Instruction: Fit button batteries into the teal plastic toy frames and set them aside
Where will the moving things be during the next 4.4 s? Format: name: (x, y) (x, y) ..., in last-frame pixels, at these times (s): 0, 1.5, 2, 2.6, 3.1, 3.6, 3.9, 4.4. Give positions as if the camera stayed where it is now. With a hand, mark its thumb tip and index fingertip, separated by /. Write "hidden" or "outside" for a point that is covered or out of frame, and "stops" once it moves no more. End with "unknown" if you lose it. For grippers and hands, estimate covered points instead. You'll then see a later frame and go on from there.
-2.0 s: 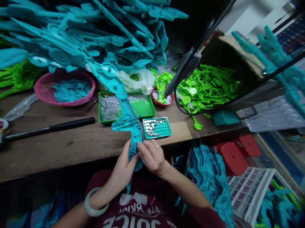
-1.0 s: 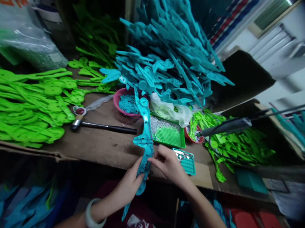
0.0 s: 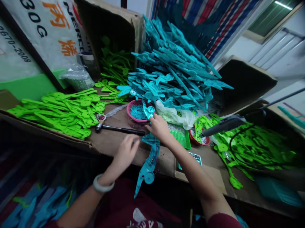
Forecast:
teal plastic toy bow frame: (152, 137) (166, 144) (166, 144) (165, 143) (159, 157) (159, 152) (161, 152) (165, 156)
left hand: (138, 141)/(139, 137) (173, 210)/(192, 208) unknown
right hand: (147, 124)/(149, 123) (189, 213)/(187, 181) unknown

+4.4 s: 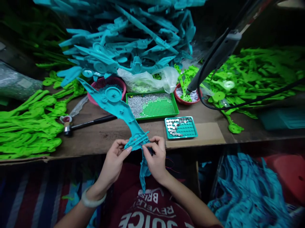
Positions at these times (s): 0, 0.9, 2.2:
left hand: (132, 146)/(127, 145) (137, 151)/(130, 150) (149, 150)/(143, 144)
right hand: (145, 147)/(144, 148) (140, 141)/(139, 142) (145, 129)/(146, 131)

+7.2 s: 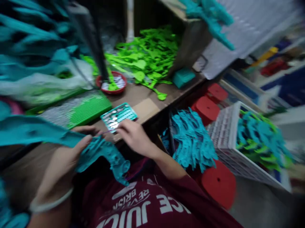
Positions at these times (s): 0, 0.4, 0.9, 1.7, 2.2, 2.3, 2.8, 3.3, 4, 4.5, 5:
teal plastic toy bow frame: (88, 147) (88, 148) (89, 150) (91, 145) (94, 143) (94, 142) (96, 140) (94, 135) (102, 134) (109, 140) (105, 141)
left hand: (97, 132)/(96, 127) (80, 141)/(91, 134) (77, 145)/(87, 152) (93, 153)/(93, 145) (98, 149)/(94, 139) (98, 148)/(95, 138) (100, 146)/(96, 137) (102, 147)/(100, 138) (107, 141)/(105, 133) (124, 152)/(122, 146) (124, 147)/(125, 150)
right hand: (118, 129)/(118, 133) (111, 153)/(112, 158) (111, 153)/(112, 158) (111, 150)/(109, 154) (110, 150)/(106, 152) (110, 149)/(106, 152) (107, 148)/(105, 149) (97, 137)/(96, 137) (97, 134)/(98, 136) (102, 137)/(102, 137) (101, 128)/(102, 128)

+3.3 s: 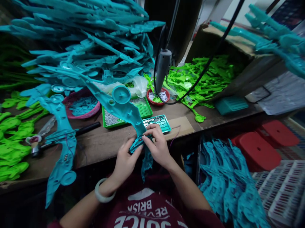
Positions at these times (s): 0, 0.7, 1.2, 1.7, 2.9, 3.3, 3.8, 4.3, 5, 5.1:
teal plastic toy bow frame: (141, 134) (144, 135) (145, 142) (143, 143) (138, 132) (141, 139) (142, 141) (144, 139) (146, 139) (151, 143)
left hand: (142, 146)/(141, 138) (145, 142)/(144, 135) (154, 158)/(153, 152) (156, 154)/(154, 157) (143, 136)/(143, 131) (146, 144)/(145, 138) (146, 146)/(143, 142) (148, 143)/(148, 142) (150, 165)/(154, 155) (149, 172)/(154, 161)
right hand: (144, 137)/(143, 137) (141, 134)/(140, 136) (141, 137)/(142, 138) (146, 130)/(146, 131) (144, 130)/(144, 128) (144, 133)/(143, 131) (145, 135)/(143, 134) (147, 131)/(144, 131) (169, 127)/(170, 126) (163, 126)/(163, 125)

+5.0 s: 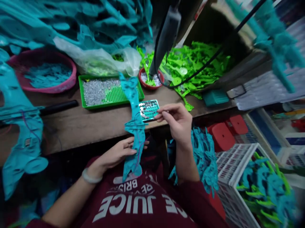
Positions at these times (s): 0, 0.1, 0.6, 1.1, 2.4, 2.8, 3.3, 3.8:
teal plastic toy bow frame: (137, 125) (141, 129) (137, 126) (116, 124) (110, 102) (106, 101) (97, 102) (102, 101)
left hand: (138, 152)/(142, 141) (137, 157)/(142, 147) (138, 156)/(142, 149) (127, 166)/(130, 147) (118, 123)/(123, 123) (117, 121)/(124, 122) (118, 125)/(119, 126) (112, 120)/(120, 122)
right hand: (164, 114)/(166, 113) (157, 113)/(158, 112) (210, 103)/(211, 102) (166, 128)/(163, 123) (123, 132)/(119, 135) (125, 132)/(116, 129) (145, 108)/(144, 108) (122, 128)/(118, 127)

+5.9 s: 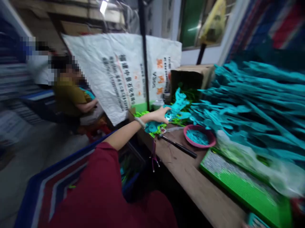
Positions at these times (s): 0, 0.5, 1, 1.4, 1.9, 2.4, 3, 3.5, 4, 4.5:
teal plastic toy bow frame: (160, 125) (181, 128) hidden hidden hidden hidden hidden hidden hidden hidden
teal plastic toy bow frame: (169, 115) (188, 123) hidden hidden hidden hidden hidden hidden hidden hidden

